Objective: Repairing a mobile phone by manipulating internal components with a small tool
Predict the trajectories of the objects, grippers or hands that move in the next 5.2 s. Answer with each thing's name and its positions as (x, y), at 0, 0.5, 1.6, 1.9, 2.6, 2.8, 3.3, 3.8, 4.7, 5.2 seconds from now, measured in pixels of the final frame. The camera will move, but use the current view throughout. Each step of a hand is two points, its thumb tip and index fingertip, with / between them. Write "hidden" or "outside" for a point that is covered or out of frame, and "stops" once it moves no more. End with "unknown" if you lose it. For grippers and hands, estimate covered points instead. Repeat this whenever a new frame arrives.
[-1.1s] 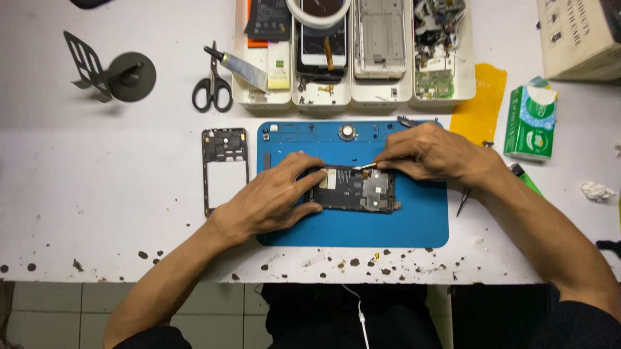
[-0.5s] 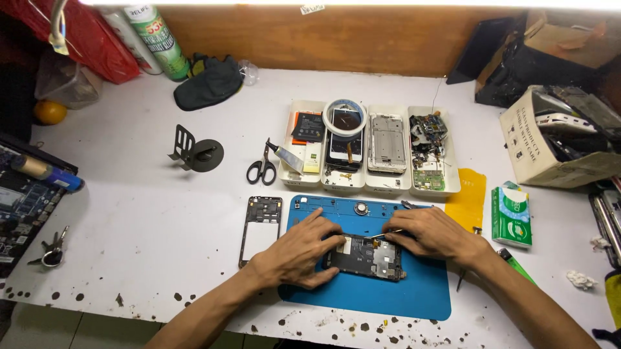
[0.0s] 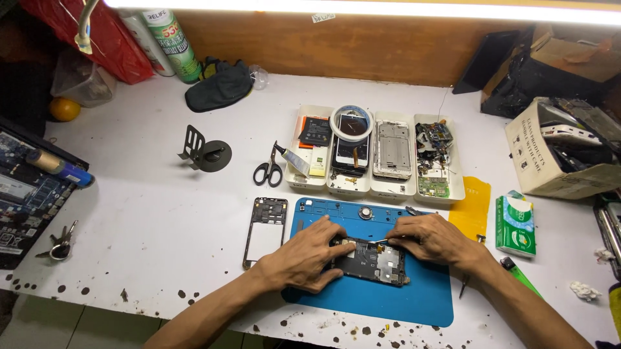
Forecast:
small metal pry tool: (383, 240) (380, 243) (384, 244) (390, 242) (385, 247) (382, 247) hidden hidden (445, 251) (445, 251)
right hand: (393, 243)/(386, 240) (389, 244)/(385, 241) (389, 247)/(386, 244) (391, 248)/(383, 238) (390, 250)/(386, 248) (391, 251)/(386, 246) (385, 243)/(385, 233) (277, 216)/(317, 119) (209, 168)/(304, 40) (234, 180)/(322, 59)

